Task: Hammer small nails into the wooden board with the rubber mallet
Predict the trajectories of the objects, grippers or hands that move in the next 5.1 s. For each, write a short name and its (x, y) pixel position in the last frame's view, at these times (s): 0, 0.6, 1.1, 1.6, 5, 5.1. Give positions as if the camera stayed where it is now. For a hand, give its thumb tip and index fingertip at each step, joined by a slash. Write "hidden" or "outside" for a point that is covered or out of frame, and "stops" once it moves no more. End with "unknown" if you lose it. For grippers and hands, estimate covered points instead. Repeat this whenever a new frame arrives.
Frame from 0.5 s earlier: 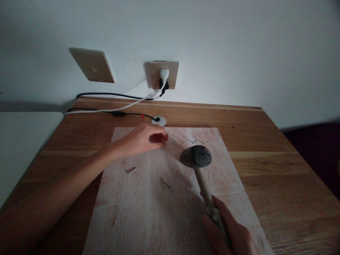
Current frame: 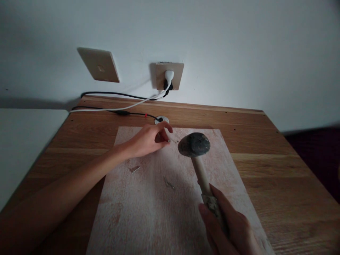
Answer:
rubber mallet with wooden handle: (200, 169) (188, 160) (187, 160) (185, 160) hidden hidden
left hand: (167, 143)/(170, 136) (165, 144)/(172, 135) (163, 144)/(172, 136) (163, 144)/(169, 139) (158, 144)/(162, 141) (158, 143)/(163, 137)
right hand: (200, 200)/(197, 183) (186, 188)/(186, 177) (184, 186)/(185, 176) (183, 187)/(185, 176) unknown

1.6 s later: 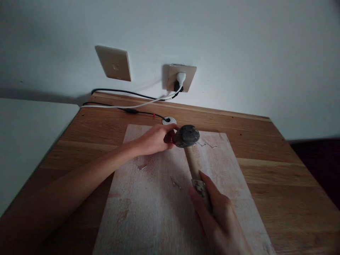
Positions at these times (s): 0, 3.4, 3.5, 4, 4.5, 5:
rubber mallet with wooden handle: (193, 161) hidden hidden (185, 158) stops
left hand: (170, 143)/(177, 139) (166, 143)/(170, 140) (166, 143)/(171, 137) (164, 144)/(170, 137) (163, 142)/(172, 132) (163, 143)/(171, 133)

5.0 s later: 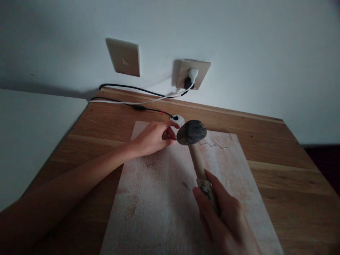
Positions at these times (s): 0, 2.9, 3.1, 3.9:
rubber mallet with wooden handle: (197, 158) hidden (205, 170) (186, 156)
left hand: (172, 141)/(180, 131) (166, 140)/(166, 140) (165, 139)/(166, 138) (164, 141)/(172, 129)

